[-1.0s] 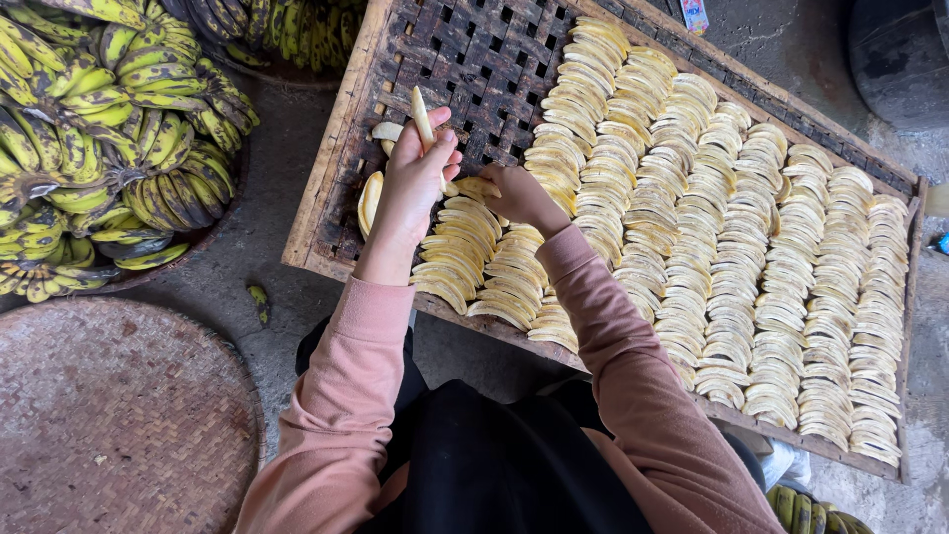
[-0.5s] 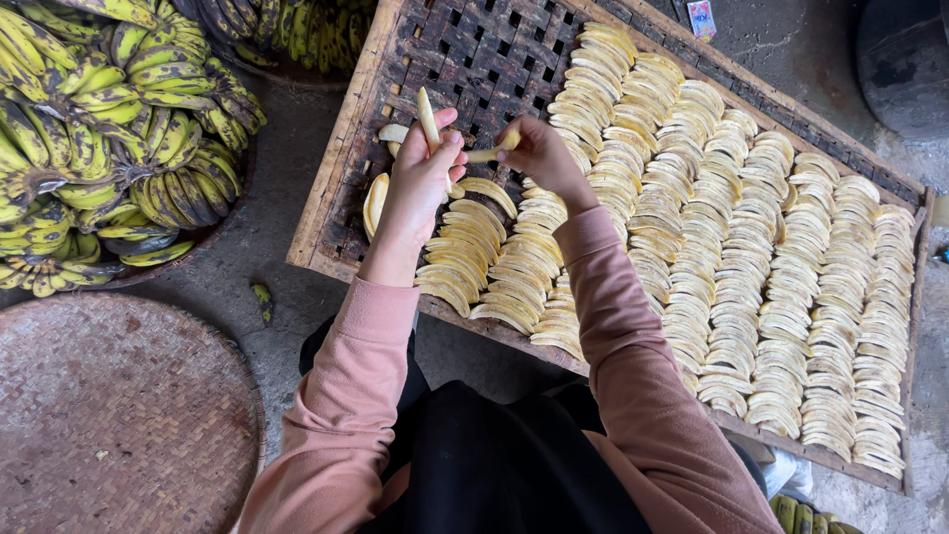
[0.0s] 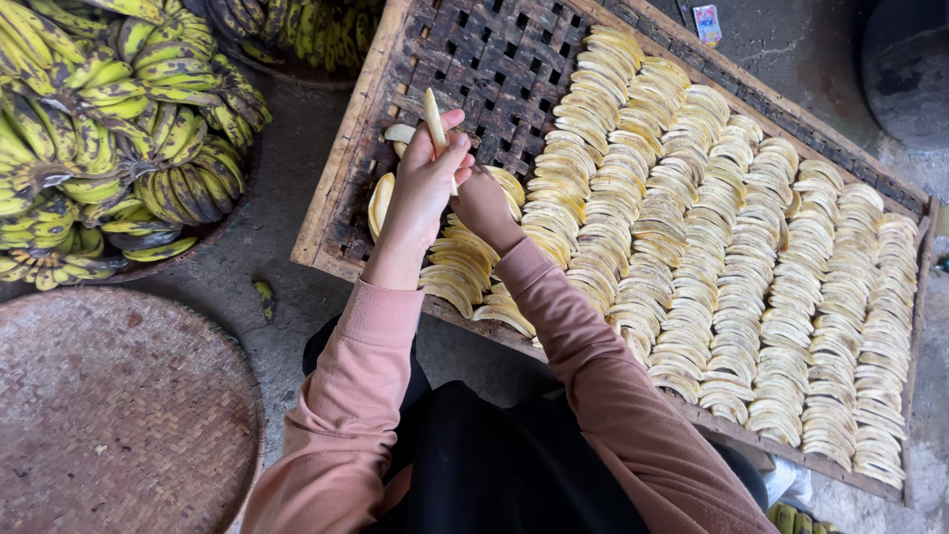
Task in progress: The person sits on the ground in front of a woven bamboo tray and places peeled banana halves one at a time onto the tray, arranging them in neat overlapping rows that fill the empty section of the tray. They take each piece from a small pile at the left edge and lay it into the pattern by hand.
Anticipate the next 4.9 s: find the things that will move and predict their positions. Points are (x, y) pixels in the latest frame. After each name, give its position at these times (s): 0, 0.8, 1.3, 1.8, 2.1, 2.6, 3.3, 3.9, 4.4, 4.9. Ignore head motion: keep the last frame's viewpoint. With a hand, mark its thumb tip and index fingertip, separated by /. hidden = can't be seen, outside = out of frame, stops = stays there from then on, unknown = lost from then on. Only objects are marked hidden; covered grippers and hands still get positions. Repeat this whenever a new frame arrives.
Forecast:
pale peeled banana half: (434, 123) (429, 122) (425, 121) (484, 158) (477, 161) hidden hidden hidden hidden hidden
yellow peeled banana half: hidden hidden hidden hidden hidden (439, 144) (459, 124) (419, 114) (480, 137) (498, 155)
yellow peeled banana half: hidden hidden hidden hidden hidden hidden (473, 124) (492, 163) (497, 169) (497, 169)
left hand: (462, 138)/(461, 116) (457, 135)/(457, 113) (452, 135)/(453, 113) (482, 176)/(458, 117) (471, 174)/(430, 96) (381, 93)/(350, 59) (455, 132)/(461, 129) (430, 119)/(432, 106) (466, 137)/(441, 98) (431, 109)/(390, 75)
right hand: (451, 198)/(454, 179) (489, 201)/(496, 194) (500, 181)/(500, 174) (497, 165)/(486, 149) (495, 158)/(493, 149) (464, 180)/(470, 140) (477, 136)/(474, 126) (499, 158)/(498, 150) (490, 138)/(475, 125) (513, 158)/(518, 151)

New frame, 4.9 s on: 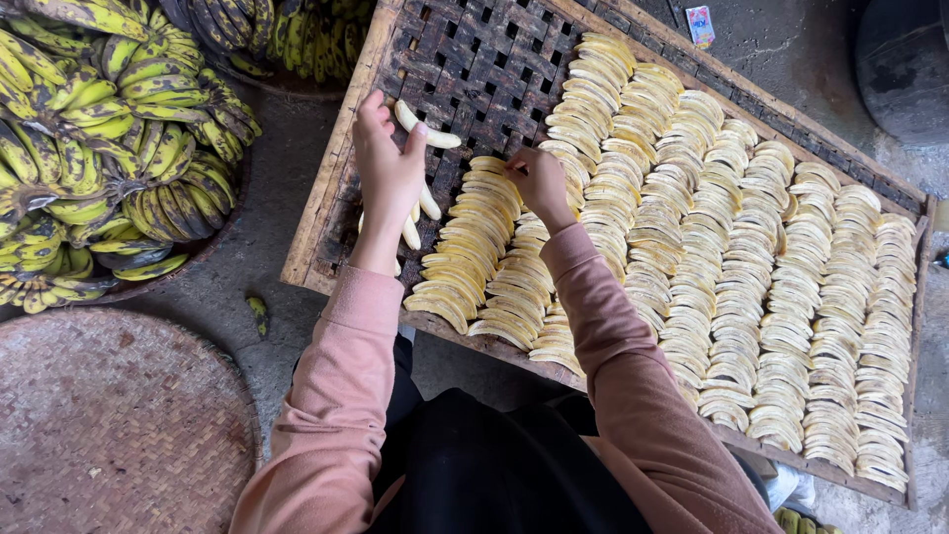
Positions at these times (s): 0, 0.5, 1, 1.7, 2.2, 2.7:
curved pale banana half: (424, 131) (414, 125) (436, 126) (458, 123) (472, 145) (482, 154)
peeled banana half: hidden (429, 130) (494, 145) (494, 165) (499, 157) hidden
left hand: (420, 124)/(377, 91) (395, 120)/(370, 119) (432, 141)/(426, 126) (444, 139)/(441, 116) (452, 134)/(421, 110) (397, 110)/(376, 90)
right hand: (506, 167)/(511, 161) (415, 131)/(416, 127) (491, 137)/(490, 132) (466, 159)/(460, 155) (484, 126)/(474, 115) (462, 167)/(471, 132)

